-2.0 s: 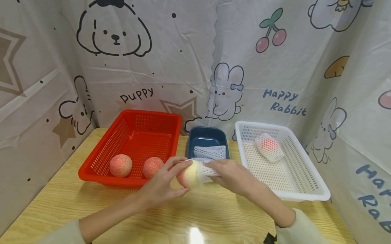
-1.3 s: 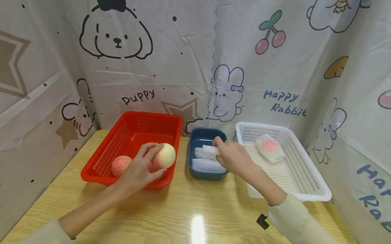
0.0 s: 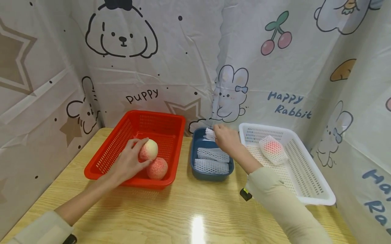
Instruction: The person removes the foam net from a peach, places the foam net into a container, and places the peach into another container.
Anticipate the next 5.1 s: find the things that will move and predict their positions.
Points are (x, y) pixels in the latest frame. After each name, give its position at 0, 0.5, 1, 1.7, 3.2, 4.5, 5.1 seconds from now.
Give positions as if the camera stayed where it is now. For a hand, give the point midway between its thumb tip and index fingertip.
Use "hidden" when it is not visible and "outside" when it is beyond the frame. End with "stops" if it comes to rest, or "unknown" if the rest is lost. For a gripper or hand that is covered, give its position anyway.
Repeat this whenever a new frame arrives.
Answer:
white foam net: (210, 134) (207, 136) (208, 138) (205, 145) (211, 144) stops
right hand: (213, 135) (210, 135) (209, 137) (205, 147) (171, 157) (167, 164) (167, 165)

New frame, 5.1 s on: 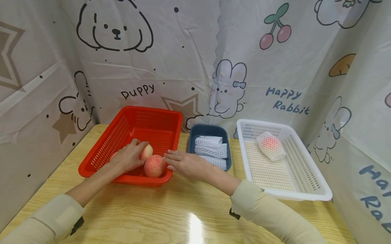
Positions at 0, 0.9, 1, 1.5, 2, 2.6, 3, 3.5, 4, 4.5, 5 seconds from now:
pink and yellow peach: (145, 152) (144, 151) (143, 152) (143, 149) (139, 145) stops
left hand: (144, 150) (144, 151) (145, 151) (149, 143) (168, 145) (196, 154) (211, 161) (226, 166) (237, 174) (244, 183) (248, 189)
right hand: (163, 162) (163, 162) (163, 162) (166, 161) (187, 151) (209, 148) (219, 147) (230, 142) (240, 140) (252, 141) (257, 142)

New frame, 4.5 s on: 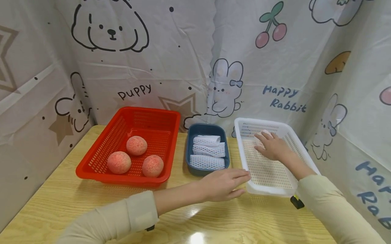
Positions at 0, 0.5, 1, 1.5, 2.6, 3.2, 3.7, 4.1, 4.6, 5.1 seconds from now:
pink peach: (268, 142) (268, 142) (268, 142) (268, 142) (265, 140) (265, 140) (265, 141) (263, 141) (261, 142) (268, 133)
white foam net: (266, 134) (266, 134) (266, 134) (266, 134) (261, 141) (261, 139) (260, 139) (259, 139) (256, 140) (262, 129)
left hand: (242, 182) (246, 187) (248, 188) (250, 187) stops
right hand: (250, 140) (255, 141) (254, 140) (256, 138) (262, 136) (262, 140) (263, 142) (260, 142) (258, 141) (263, 134)

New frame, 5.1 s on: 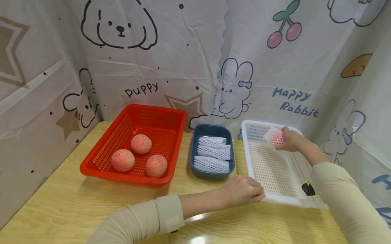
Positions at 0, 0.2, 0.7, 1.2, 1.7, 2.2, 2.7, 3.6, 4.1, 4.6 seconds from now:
pink peach: (277, 138) (280, 135) (278, 133) (268, 136) (257, 140) (250, 145) (244, 151) (236, 165) (233, 171) (231, 175)
white foam net: (274, 138) (277, 134) (274, 132) (264, 136) (253, 139) (247, 144) (240, 150) (232, 164) (229, 170) (227, 175)
left hand: (256, 191) (255, 192) (256, 192) (256, 192) (253, 191) (233, 183) (209, 175) (178, 178) (164, 181) (157, 184)
right hand: (271, 138) (272, 135) (268, 133) (260, 137) (250, 140) (245, 145) (239, 150) (232, 163) (229, 169) (228, 174)

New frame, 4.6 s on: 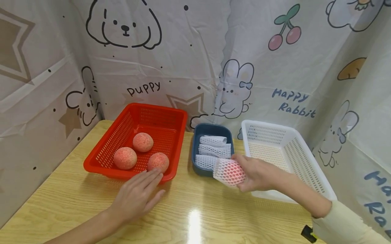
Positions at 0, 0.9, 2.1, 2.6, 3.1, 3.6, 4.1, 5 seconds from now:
pink peach: (233, 173) (224, 185) (211, 202) (210, 203) (211, 202) stops
white foam net: (229, 172) (220, 184) (207, 202) (206, 203) (207, 201) (208, 201) (212, 202) (212, 202)
left hand: (161, 180) (156, 174) stops
right hand: (230, 171) (221, 182) (209, 198) (207, 199) (207, 199) (206, 197) (211, 177) (220, 171)

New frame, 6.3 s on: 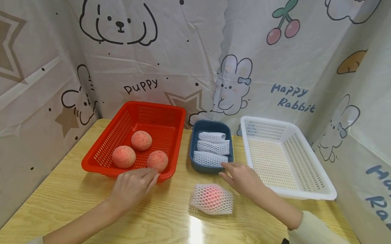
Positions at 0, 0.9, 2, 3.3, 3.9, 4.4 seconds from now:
pink peach: (212, 198) (212, 198) (210, 197) (208, 182) (204, 181) (198, 180)
white foam net: (212, 199) (209, 199) (207, 197) (204, 183) (203, 183) (204, 179)
left hand: (155, 172) (155, 172) (155, 172) (188, 182) (195, 185) (193, 182)
right hand: (216, 167) (207, 193) (207, 194) (206, 180) (201, 178) (199, 173)

